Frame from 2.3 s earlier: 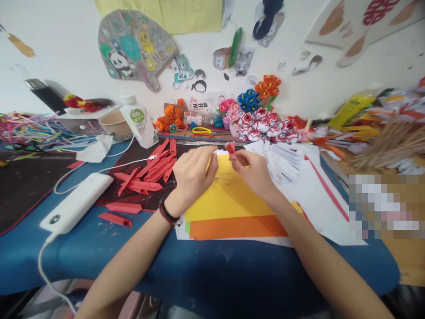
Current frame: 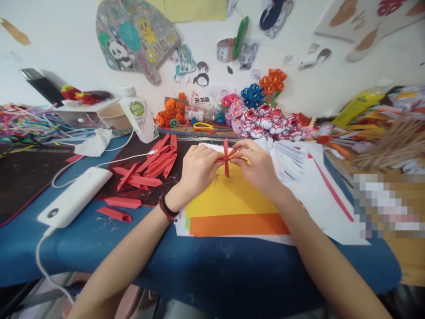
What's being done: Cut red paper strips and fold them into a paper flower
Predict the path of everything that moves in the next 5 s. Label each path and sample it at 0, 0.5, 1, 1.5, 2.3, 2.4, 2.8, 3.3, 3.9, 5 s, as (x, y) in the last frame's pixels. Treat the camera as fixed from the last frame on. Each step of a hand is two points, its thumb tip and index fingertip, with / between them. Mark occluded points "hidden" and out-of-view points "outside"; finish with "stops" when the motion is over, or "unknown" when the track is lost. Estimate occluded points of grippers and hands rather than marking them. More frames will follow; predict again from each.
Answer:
left hand: (226, 159)/(223, 159) (225, 159)/(221, 159) (222, 156)/(217, 159) (223, 162)/(221, 159) (222, 158)/(216, 165) (222, 159)/(216, 165) (224, 163)/(223, 165) (218, 159)/(220, 166) (221, 159)/(218, 161) (218, 161)/(216, 161)

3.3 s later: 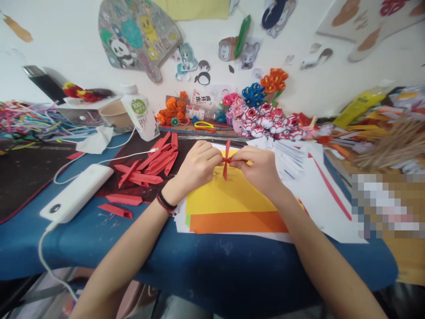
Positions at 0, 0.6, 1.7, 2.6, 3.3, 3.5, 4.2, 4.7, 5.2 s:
left hand: (219, 157)/(220, 164) (221, 157)/(219, 159) (219, 159)/(216, 159) (220, 159)/(217, 165) (215, 157)/(216, 163) (217, 156)/(216, 162) (221, 158)/(219, 160) (225, 157)/(219, 156) (220, 153)/(217, 154)
right hand: (231, 159)/(229, 165) (233, 157)/(234, 161) (232, 161)/(227, 154) (238, 158)/(233, 162) (237, 159)/(236, 164) (234, 158)/(236, 163) (233, 161)/(229, 160) (237, 155)/(232, 157) (237, 155)/(232, 157)

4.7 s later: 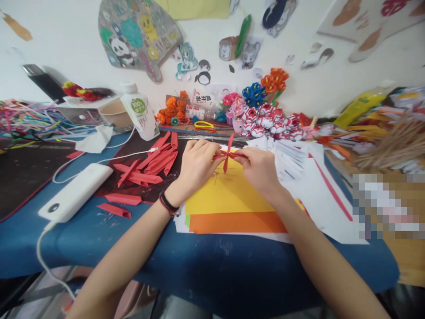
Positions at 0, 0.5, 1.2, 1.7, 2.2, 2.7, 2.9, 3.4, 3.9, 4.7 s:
folded red paper flower: (228, 154) (228, 155) (228, 159) (229, 157) (228, 158) (225, 156) (229, 160) (229, 163) (231, 166) (227, 168)
left hand: (225, 156)/(219, 155) (220, 152)/(217, 153) (225, 160)/(216, 161) (225, 157)/(217, 160) (225, 160)/(219, 159) (224, 159)/(219, 163) (226, 162)/(221, 167) (228, 164)/(223, 172) (228, 166)/(227, 176) (226, 171)/(218, 175)
right hand: (237, 155)/(232, 156) (238, 154)/(232, 157) (238, 156)/(233, 160) (241, 154)/(234, 157) (239, 155)/(233, 159) (231, 159)/(229, 158) (231, 159)/(229, 160) (234, 162)/(233, 167) (237, 168)/(242, 169) (234, 167)/(231, 172)

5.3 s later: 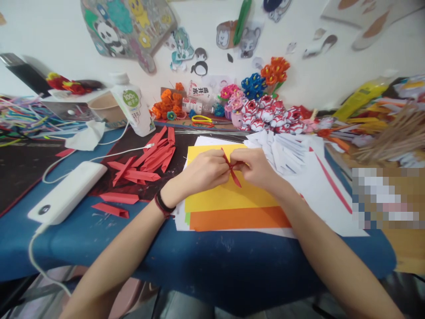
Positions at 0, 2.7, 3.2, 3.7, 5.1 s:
folded red paper flower: (230, 167) (226, 144) (237, 147) (232, 150) (229, 152)
right hand: (240, 167)/(243, 171) (233, 153)/(233, 152) (235, 148)/(235, 156) (233, 149)/(233, 150) (234, 155)/(226, 157)

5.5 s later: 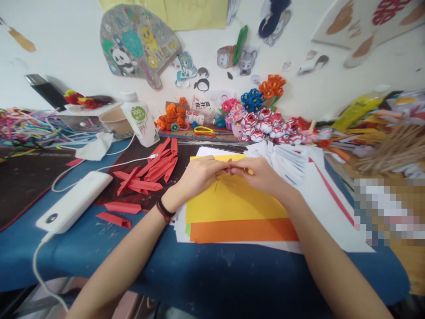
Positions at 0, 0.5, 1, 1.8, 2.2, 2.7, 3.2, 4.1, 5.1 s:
folded red paper flower: (229, 166) (230, 166) (230, 167) (227, 167) (229, 166) (229, 169) (228, 165) (221, 163) (228, 162)
left hand: (224, 171)/(231, 166) (225, 171)/(231, 166) (224, 170)/(223, 172) (226, 175)/(226, 173) (225, 170)/(226, 167) (224, 168)/(226, 171) (227, 164)/(227, 167) (219, 157)/(219, 162) (229, 168)/(227, 162)
right hand: (232, 170)/(223, 170) (236, 168)/(227, 170) (232, 169)/(235, 174) (235, 172)/(228, 174) (233, 167)/(228, 168) (236, 168)/(232, 174) (235, 157)/(236, 160) (232, 169)/(235, 174) (233, 161)/(232, 156)

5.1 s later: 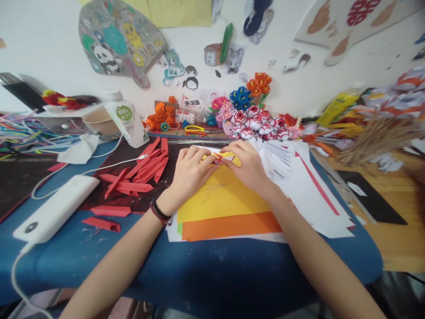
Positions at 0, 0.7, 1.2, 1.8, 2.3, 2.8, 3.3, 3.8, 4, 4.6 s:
left hand: (219, 165)/(217, 159) (219, 168)/(217, 163) (219, 169)/(218, 163) (219, 167)/(217, 163) (217, 166)/(217, 163) (217, 165)/(218, 162) (213, 164)/(214, 163) (216, 168)/(216, 169) (217, 170)/(217, 171) (217, 172)/(217, 174)
right hand: (223, 158)/(221, 154) (220, 165)/(215, 164) (221, 164)/(216, 165) (224, 164)/(217, 164) (223, 162)/(218, 165) (224, 162)/(217, 165) (222, 165)/(217, 167) (224, 167)/(219, 171) (225, 168)/(222, 175) (228, 171)/(225, 179)

